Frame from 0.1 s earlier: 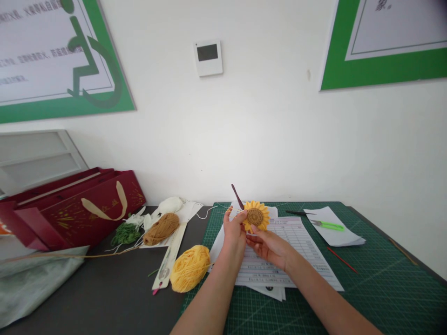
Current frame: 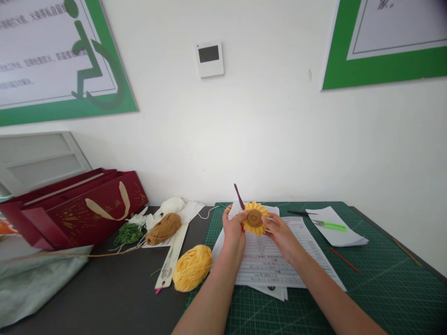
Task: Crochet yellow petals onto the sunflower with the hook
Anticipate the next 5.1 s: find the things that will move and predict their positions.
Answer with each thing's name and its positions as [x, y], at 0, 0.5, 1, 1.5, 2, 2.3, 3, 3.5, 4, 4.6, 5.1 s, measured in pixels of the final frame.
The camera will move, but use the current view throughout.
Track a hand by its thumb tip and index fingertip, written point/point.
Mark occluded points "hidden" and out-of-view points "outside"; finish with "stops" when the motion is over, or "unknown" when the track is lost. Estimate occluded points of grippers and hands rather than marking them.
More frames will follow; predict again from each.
crocheted sunflower: [255, 219] [260, 220] [261, 221] [255, 220] [257, 218] [256, 220] [260, 219] [263, 230] [263, 225] [268, 228] [277, 228]
dark red crochet hook: [239, 196] [245, 197] [244, 196] [242, 195] [244, 197] [246, 194] [248, 194] [277, 204] [285, 215] [287, 216] [290, 212]
right hand: [259, 217]/[259, 217] [264, 212]/[259, 211] [264, 211]/[258, 212] [260, 217]/[255, 215] [265, 213]/[258, 212] [263, 215]/[257, 214] [266, 213]/[259, 210] [265, 212]/[265, 212] [266, 214]/[268, 213] [269, 214]/[273, 215] [276, 215]/[280, 213]

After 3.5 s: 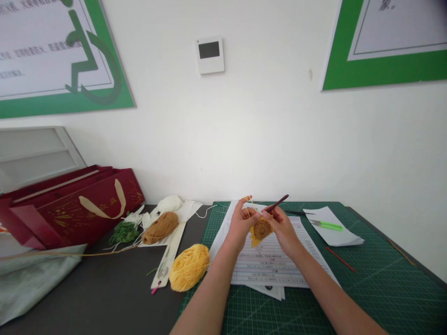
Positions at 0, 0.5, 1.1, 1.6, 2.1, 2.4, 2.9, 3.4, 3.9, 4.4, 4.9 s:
crocheted sunflower: [261, 230] [261, 225] [267, 228] [276, 228] [285, 237] [279, 234] [266, 225] [264, 227] [265, 228] [260, 228] [258, 229]
dark red crochet hook: [276, 204] [283, 215] [286, 215] [289, 212] [289, 212] [287, 211] [291, 213] [287, 214] [287, 213] [284, 214] [282, 213]
left hand: [264, 217]/[253, 198] [257, 218]/[242, 197] [262, 219]/[247, 195] [273, 222]/[242, 186] [283, 223]/[253, 188] [272, 217]/[250, 191] [257, 212]/[241, 192] [268, 223]/[244, 192] [260, 215]/[247, 195] [258, 227]/[247, 195] [254, 227]/[245, 195]
right hand: [264, 211]/[263, 212] [265, 213]/[267, 213] [268, 214]/[272, 215] [275, 214]/[279, 213] [281, 211]/[279, 213] [279, 211]/[277, 212] [272, 212]/[275, 212] [268, 214]/[269, 214] [268, 213]/[270, 213] [265, 215]/[267, 215] [264, 215]/[265, 215]

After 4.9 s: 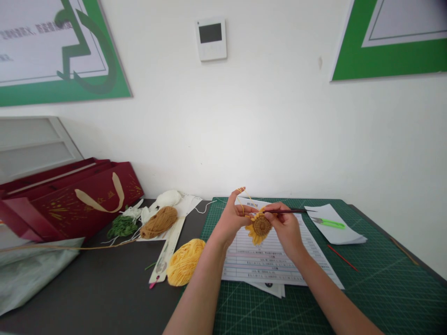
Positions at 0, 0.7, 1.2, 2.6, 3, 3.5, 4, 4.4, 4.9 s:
crocheted sunflower: [259, 226] [259, 230] [260, 228] [282, 248] [274, 236] [271, 231] [271, 234] [259, 237] [260, 240]
dark red crochet hook: [284, 210] [281, 214] [283, 212] [279, 217] [284, 209] [290, 207] [285, 209] [274, 213] [277, 222]
left hand: [255, 224]/[245, 191] [262, 220]/[253, 199] [256, 214]/[235, 187] [226, 208]/[222, 203] [233, 200]/[230, 197] [263, 215]/[263, 218] [263, 217]/[266, 220] [257, 213]/[258, 213] [259, 218]/[259, 216]
right hand: [265, 211]/[266, 211] [261, 214]/[263, 213] [263, 213]/[264, 213] [269, 231]/[273, 230] [269, 217]/[270, 218] [276, 215]/[277, 216] [275, 217]/[275, 218] [267, 211]/[263, 218] [278, 209]/[274, 208]

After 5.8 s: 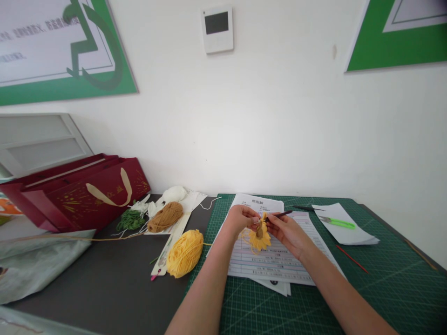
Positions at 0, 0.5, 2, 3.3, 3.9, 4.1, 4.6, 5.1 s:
crocheted sunflower: [260, 235] [265, 226] [276, 219] [280, 215] [286, 213] [282, 216] [283, 215] [291, 210]
dark red crochet hook: [279, 214] [280, 211] [289, 204] [297, 204] [302, 203] [297, 202] [300, 203] [309, 202]
left hand: [261, 216]/[261, 214] [262, 212]/[265, 211] [265, 202]/[265, 206] [251, 201]/[250, 201] [229, 205]/[241, 190] [254, 203]/[252, 196] [240, 201]/[238, 195] [224, 194]/[222, 188]
right hand: [266, 214]/[266, 216] [270, 209]/[268, 212] [281, 203]/[280, 205] [288, 202]/[287, 204] [293, 201]/[291, 202] [287, 204]/[287, 204] [289, 203]/[288, 203] [301, 198]/[297, 195]

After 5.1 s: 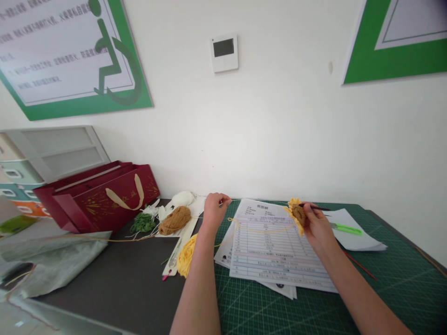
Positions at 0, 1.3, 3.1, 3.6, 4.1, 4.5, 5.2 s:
crocheted sunflower: [297, 215] [314, 210] hidden [302, 217] [300, 218] [298, 219] [291, 218]
dark red crochet hook: [314, 207] [333, 206] hidden [315, 203] [313, 202] [310, 202] [317, 204]
left hand: [231, 199]/[229, 193] [199, 187]/[198, 183] [282, 210]/[283, 211] [264, 206]/[258, 210] [275, 208]/[272, 193] [270, 206]/[269, 191] [278, 206]/[270, 190]
right hand: [306, 203]/[302, 200] [326, 199]/[321, 195] unknown

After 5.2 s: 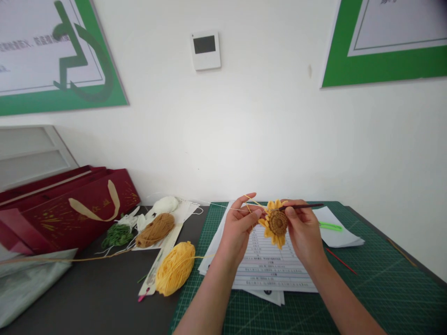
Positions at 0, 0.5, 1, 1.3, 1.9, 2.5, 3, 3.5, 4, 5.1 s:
dark red crochet hook: [301, 207] [301, 210] [305, 213] [304, 212] [308, 210] [316, 212] [310, 209] [305, 206] [304, 214] [297, 212]
left hand: [263, 211]/[255, 194] [268, 214]/[251, 192] [269, 214]/[249, 193] [269, 214]/[248, 192] [268, 214]/[244, 193] [267, 213]/[243, 194] [266, 212]/[243, 194] [267, 214]/[237, 192] [265, 214]/[235, 189] [239, 199]/[234, 218]
right hand: [287, 207]/[286, 205] [284, 209]/[285, 210] [288, 210]/[289, 212] [289, 210]/[289, 211] [294, 209]/[292, 210] [295, 211]/[294, 212] [289, 209]/[288, 210] [288, 207]/[287, 208] [274, 214]/[278, 215] [277, 214]/[282, 216]

